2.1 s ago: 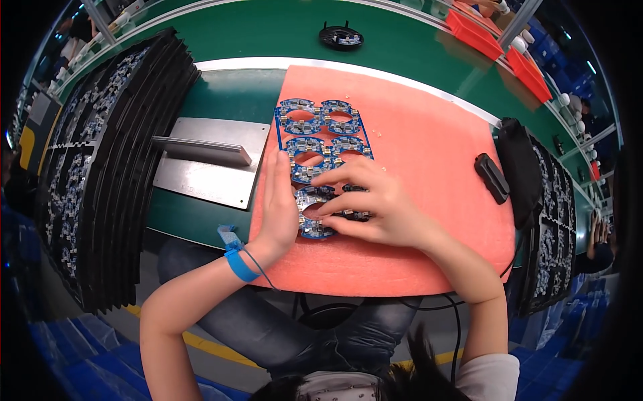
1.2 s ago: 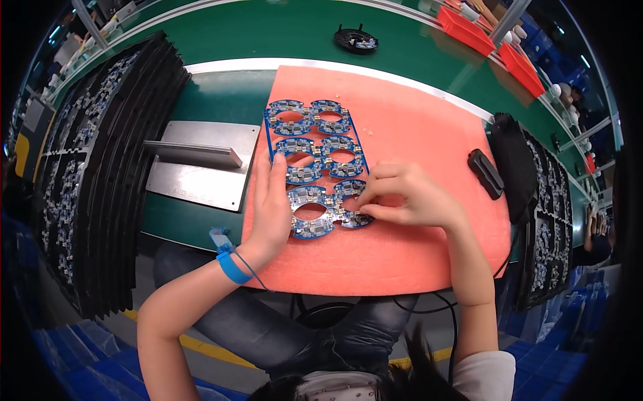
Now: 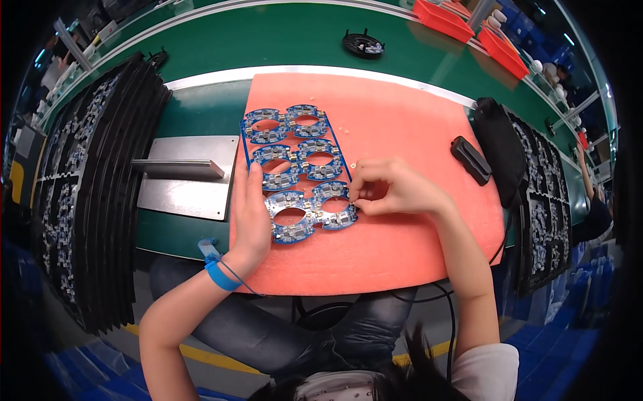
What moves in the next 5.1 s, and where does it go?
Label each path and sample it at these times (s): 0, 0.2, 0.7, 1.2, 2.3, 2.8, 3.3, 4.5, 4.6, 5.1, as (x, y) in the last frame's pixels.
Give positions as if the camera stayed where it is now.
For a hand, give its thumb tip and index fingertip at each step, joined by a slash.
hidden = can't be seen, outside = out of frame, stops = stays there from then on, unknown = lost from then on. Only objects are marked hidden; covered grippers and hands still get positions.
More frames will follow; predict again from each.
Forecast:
blue six-ring circuit board panel: (297, 163) (297, 164) (296, 163) (305, 152) (414, 124) (405, 126) (321, 116) (179, 112) (176, 114) (172, 119)
left hand: (255, 160)/(272, 145) (255, 162)/(271, 146) (253, 163)/(267, 144) (255, 162)/(266, 146) (310, 191)/(313, 181) (311, 184)/(307, 173) (260, 162)/(265, 153) (211, 178)/(196, 163) (203, 181)/(185, 162) (203, 182)/(183, 158)
right hand: (363, 203)/(360, 198) (370, 192)/(367, 186) (355, 188)/(352, 183) (353, 145)/(345, 133) (425, 91)/(423, 87) (423, 98)/(417, 93) (375, 70)/(359, 71) (161, 81)/(163, 62) (157, 86)/(161, 71) (155, 99)/(152, 74)

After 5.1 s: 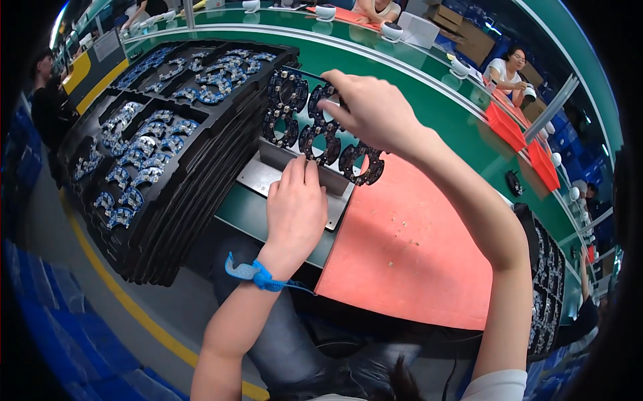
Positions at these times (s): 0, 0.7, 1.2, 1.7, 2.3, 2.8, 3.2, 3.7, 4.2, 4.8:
left hand: (319, 188)/(312, 162) (315, 186)/(308, 167) (372, 255)/(381, 239) (391, 287)/(399, 275) (387, 303)/(403, 290) (391, 300)/(406, 292) (383, 309)/(388, 306) (386, 310)/(398, 294) (391, 314)/(397, 291) (391, 309)/(401, 289)
right hand: (326, 105)/(329, 83) (348, 137)/(339, 101) (384, 293)/(383, 284) (391, 316)/(396, 310) (393, 328)/(393, 319) (390, 326)/(396, 319) (387, 349)/(390, 339) (370, 353)/(391, 342) (372, 346)/(386, 336) (373, 337)/(388, 329)

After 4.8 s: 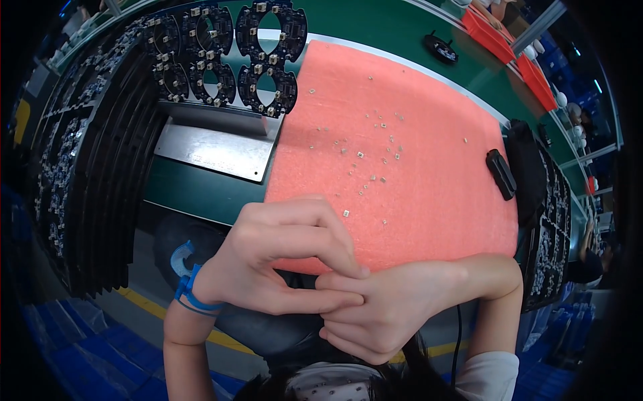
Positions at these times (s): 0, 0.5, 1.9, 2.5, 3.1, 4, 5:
blue six-ring circuit board panel: (211, 58) (211, 58) (211, 58) (211, 58) (235, 62) (455, 71) (361, 106)
left hand: (346, 297)/(354, 274) (328, 269)/(338, 264) (347, 292)/(360, 271) (324, 226)/(330, 221) (248, 146)/(216, 98) (279, 142)/(284, 127) (333, 99)/(338, 88)
right hand: (337, 324)/(355, 313) (363, 307)/(356, 291) (348, 375)/(377, 352) (323, 318)/(343, 294) (243, 14)/(265, 26) (477, 80)/(468, 94) (423, 84)/(411, 94)

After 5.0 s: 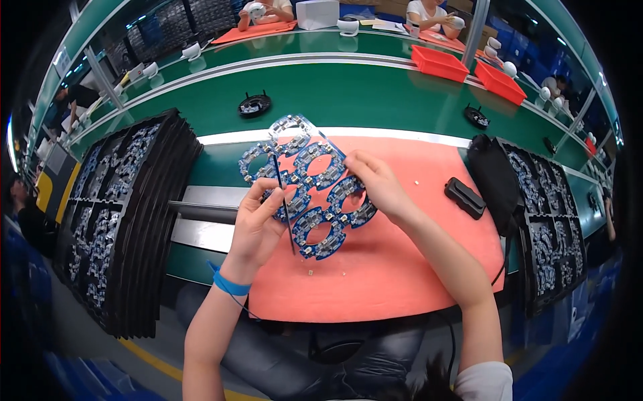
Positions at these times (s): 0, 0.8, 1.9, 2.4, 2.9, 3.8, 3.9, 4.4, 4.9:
blue six-ring circuit board panel: (306, 187) (253, 169) (194, 177) (194, 179) (242, 188) (255, 196) (249, 193) (229, 189) (239, 191)
thin blue circuit board edge strip: (284, 204) hidden (310, 141) (303, 154) (384, 140) (351, 175) (343, 185) hidden hidden
left hand: (276, 192)/(277, 183) (243, 194)/(242, 190) (181, 199)/(172, 183) (181, 202)/(173, 186) (228, 207)/(221, 188) (231, 200)/(227, 186) (220, 199)/(217, 186) (200, 194)/(195, 184) (209, 192)/(206, 181)
right hand: (346, 155)/(342, 166) (270, 218)/(275, 211) (331, 147)/(328, 145) (324, 152)/(321, 150) (399, 154)/(398, 149) (369, 183)/(366, 177) (363, 195)/(359, 189) (312, 173)/(306, 168) (323, 201)/(315, 195)

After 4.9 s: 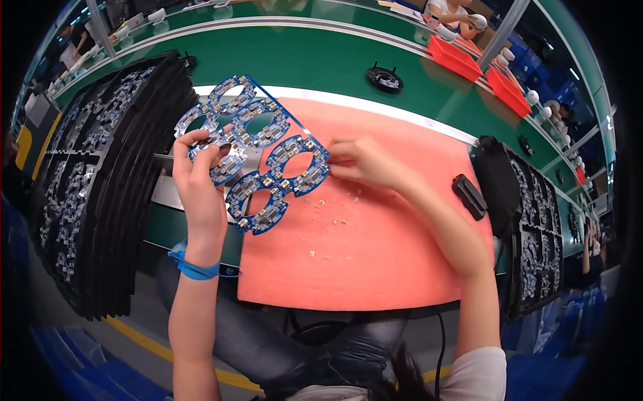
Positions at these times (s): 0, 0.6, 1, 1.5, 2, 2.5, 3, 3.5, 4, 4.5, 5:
blue six-ring circuit board panel: (246, 148) (253, 160) (279, 155) (282, 142) (313, 134) (322, 130) stops
thin blue circuit board edge strip: hidden (380, 160) (359, 190) (342, 207) (335, 217) (334, 205) (296, 201) (331, 198) (336, 224) (329, 213) (323, 236)
small circuit board scraps: (336, 213) (336, 213) (340, 215) (330, 223) (331, 226) (328, 224) (319, 220) (331, 224) (326, 233) (327, 232) (325, 241)
left hand: (210, 146)/(207, 132) (222, 159)/(217, 146) (260, 166)/(252, 143) (278, 165)/(263, 127) (310, 141)/(293, 116) (342, 298)/(352, 272) (327, 307)/(342, 300) (327, 308)/(345, 299) (328, 309)/(345, 299) stops
right hand: (334, 173)/(326, 165) (393, 180)/(387, 171) (377, 205)/(372, 194) (370, 218)/(362, 209) (368, 224)/(360, 218) (363, 217)/(356, 211) (327, 199)/(320, 193) (357, 210)/(352, 202) (370, 229)/(364, 220) (367, 229)/(367, 224) (364, 254)/(362, 248)

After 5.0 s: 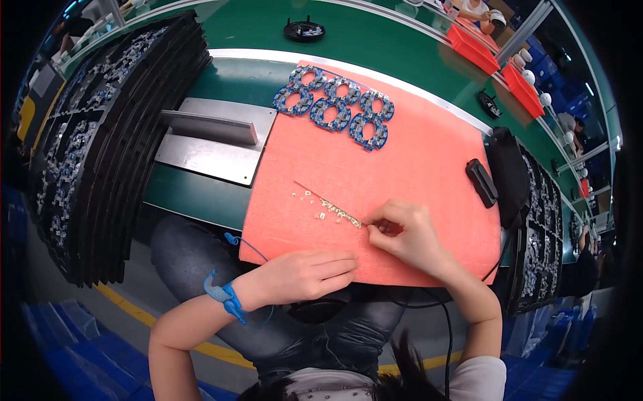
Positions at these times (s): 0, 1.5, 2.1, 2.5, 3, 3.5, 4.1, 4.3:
thin blue circuit board edge strip: (332, 206) (320, 224) (318, 229) (316, 223) (319, 222) (314, 225) (316, 237) (317, 242)
small circuit board scraps: (334, 212) (319, 228) (316, 231) (314, 226) (317, 226) (315, 228) (320, 240) (321, 244)
left hand: (331, 283)/(345, 274) (304, 255)/(306, 235) (298, 254)/(298, 234) (297, 252)/(298, 228) (302, 254)/(298, 229) (285, 249)/(279, 238) (280, 247)/(271, 230) (283, 248)/(266, 232)
right hand: (373, 228)/(371, 222) (364, 242)/(362, 237) (360, 244)/(357, 239) (356, 236)/(352, 230) (358, 235)/(352, 227) (360, 236)/(355, 230) (366, 248)/(364, 241) (366, 251)/(365, 245)

